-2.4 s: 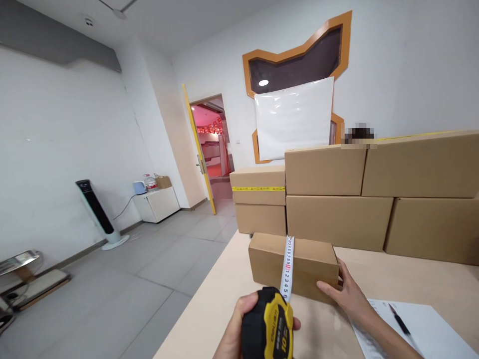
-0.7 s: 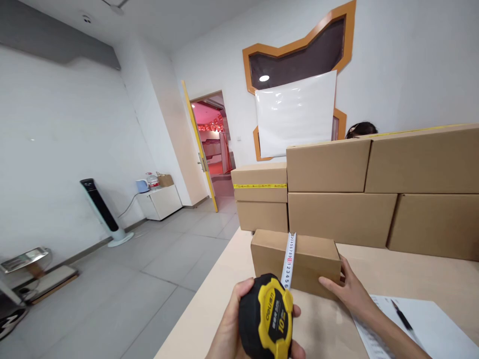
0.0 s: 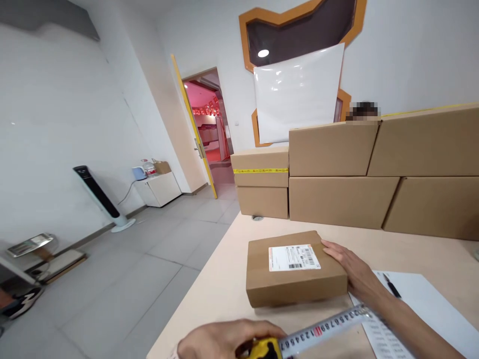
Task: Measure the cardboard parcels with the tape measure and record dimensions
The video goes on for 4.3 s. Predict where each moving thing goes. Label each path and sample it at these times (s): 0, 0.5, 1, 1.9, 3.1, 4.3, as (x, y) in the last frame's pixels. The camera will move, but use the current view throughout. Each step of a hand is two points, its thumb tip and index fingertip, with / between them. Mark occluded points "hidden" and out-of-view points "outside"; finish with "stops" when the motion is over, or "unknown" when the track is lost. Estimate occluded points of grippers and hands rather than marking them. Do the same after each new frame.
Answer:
yellow and black tape measure: (269, 331) outside (268, 343) (257, 333) stops
black and clear pen: (393, 288) (393, 288) (417, 322) outside (450, 307) (447, 306)
right hand: (337, 268)/(322, 250) (356, 271)/(341, 265) (410, 306)/(402, 303) (449, 278)/(462, 288) (391, 292)/(412, 309) (392, 296)/(411, 309)

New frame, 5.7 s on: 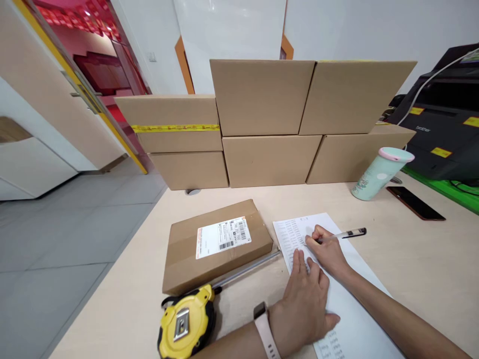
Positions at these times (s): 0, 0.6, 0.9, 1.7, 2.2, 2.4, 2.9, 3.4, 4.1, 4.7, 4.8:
yellow and black tape measure: (186, 322) (186, 322) (186, 322) (186, 322) (186, 322) (186, 322) (186, 322) (186, 322) (193, 323) (131, 293) (141, 262)
black and clear pen: (340, 235) (339, 236) (337, 236) (339, 236) (339, 236) (337, 236) (340, 235) (317, 266) hidden hidden hidden
left hand: (345, 319)/(319, 272) (346, 319)/(320, 273) (346, 318)/(320, 273) (346, 321)/(320, 273) (345, 319)/(320, 273) (344, 319)/(319, 271) (345, 320)/(320, 272) (342, 329)/(323, 278) outside/(172, 308) (99, 316)/(130, 283) (117, 264)/(141, 253)
right hand: (307, 237)/(318, 243) (307, 237)/(318, 243) (308, 237)/(318, 243) (309, 236)/(319, 242) (310, 237)/(319, 243) (310, 237)/(319, 242) (310, 234)/(319, 241) (321, 229)/(307, 220) (281, 270)/(278, 260) (263, 236)/(257, 232) (256, 229)/(254, 228)

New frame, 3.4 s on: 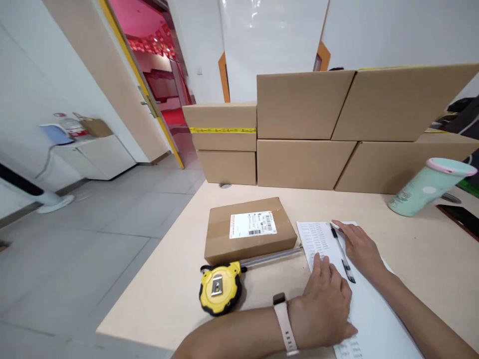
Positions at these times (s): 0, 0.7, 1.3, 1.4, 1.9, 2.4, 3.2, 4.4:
yellow and black tape measure: (220, 288) (224, 288) (188, 249) (194, 229) (167, 232) (167, 234) (182, 234) (182, 233)
black and clear pen: (342, 253) (325, 234) stops
left hand: (363, 331)/(346, 280) (227, 321)/(211, 270) (178, 253)/(189, 241) (186, 224)/(195, 222) (151, 219)/(163, 227) (145, 223)/(164, 230) (155, 227)/(177, 233) (147, 229)/(181, 231)
right hand: (347, 234)/(333, 224) (303, 262)/(300, 254) (290, 225)/(284, 223) (284, 219)/(281, 219) (292, 215)/(288, 217) (285, 218)/(283, 218) stops

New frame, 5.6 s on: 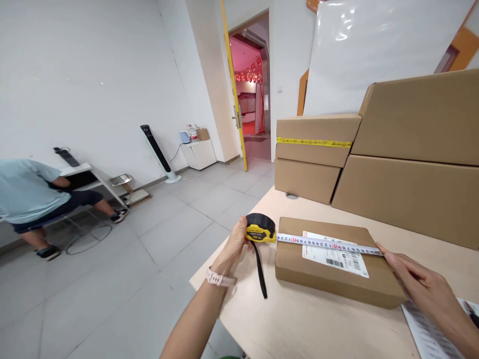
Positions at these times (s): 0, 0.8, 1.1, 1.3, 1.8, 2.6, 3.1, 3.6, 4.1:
yellow and black tape measure: (260, 228) (260, 229) (259, 229) (260, 229) (260, 229) (260, 230) (285, 331) outside (366, 345)
left hand: (245, 215)/(258, 229) (247, 215)/(259, 229) (247, 215)/(259, 229) (248, 214)/(260, 227) (248, 215)/(260, 226) (250, 216)/(260, 225) (280, 356)/(291, 291) outside/(390, 348) (379, 350)/(385, 321)
right hand: (386, 256)/(374, 253) (386, 257)/(375, 254) (385, 256)/(373, 252) (385, 255)/(373, 252) (385, 256)/(373, 252) (385, 255)/(373, 253) (457, 253)/(437, 237) (338, 221)/(328, 219) (328, 224)/(326, 228)

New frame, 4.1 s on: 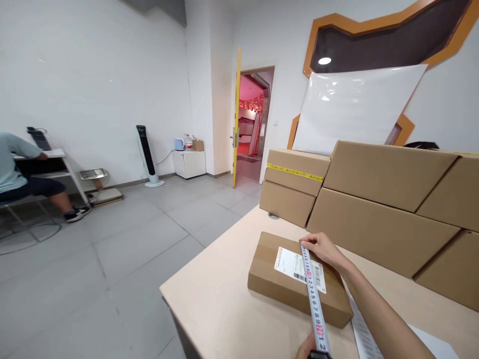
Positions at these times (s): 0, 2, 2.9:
yellow and black tape measure: (320, 355) outside (250, 328)
left hand: (327, 350)/(335, 330) outside/(306, 358) outside/(258, 278)
right hand: (301, 243)/(299, 248) (302, 245)/(303, 249) (344, 250)/(338, 244)

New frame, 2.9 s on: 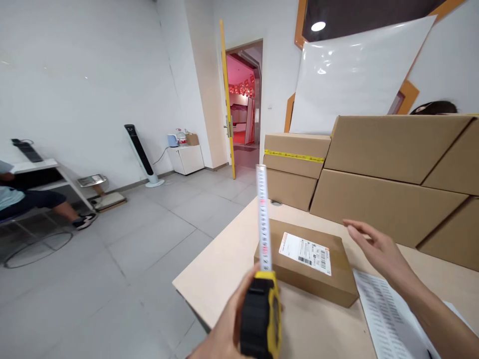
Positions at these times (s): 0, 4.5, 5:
small cardboard parcel with shipping label: (308, 260) (310, 234) (308, 226)
yellow and black tape measure: (260, 315) (284, 308) (272, 330)
left hand: outside/(264, 266) (295, 301)/(298, 271) unknown
right hand: (348, 230)/(342, 224) (345, 249)/(346, 240) (406, 269)/(377, 248)

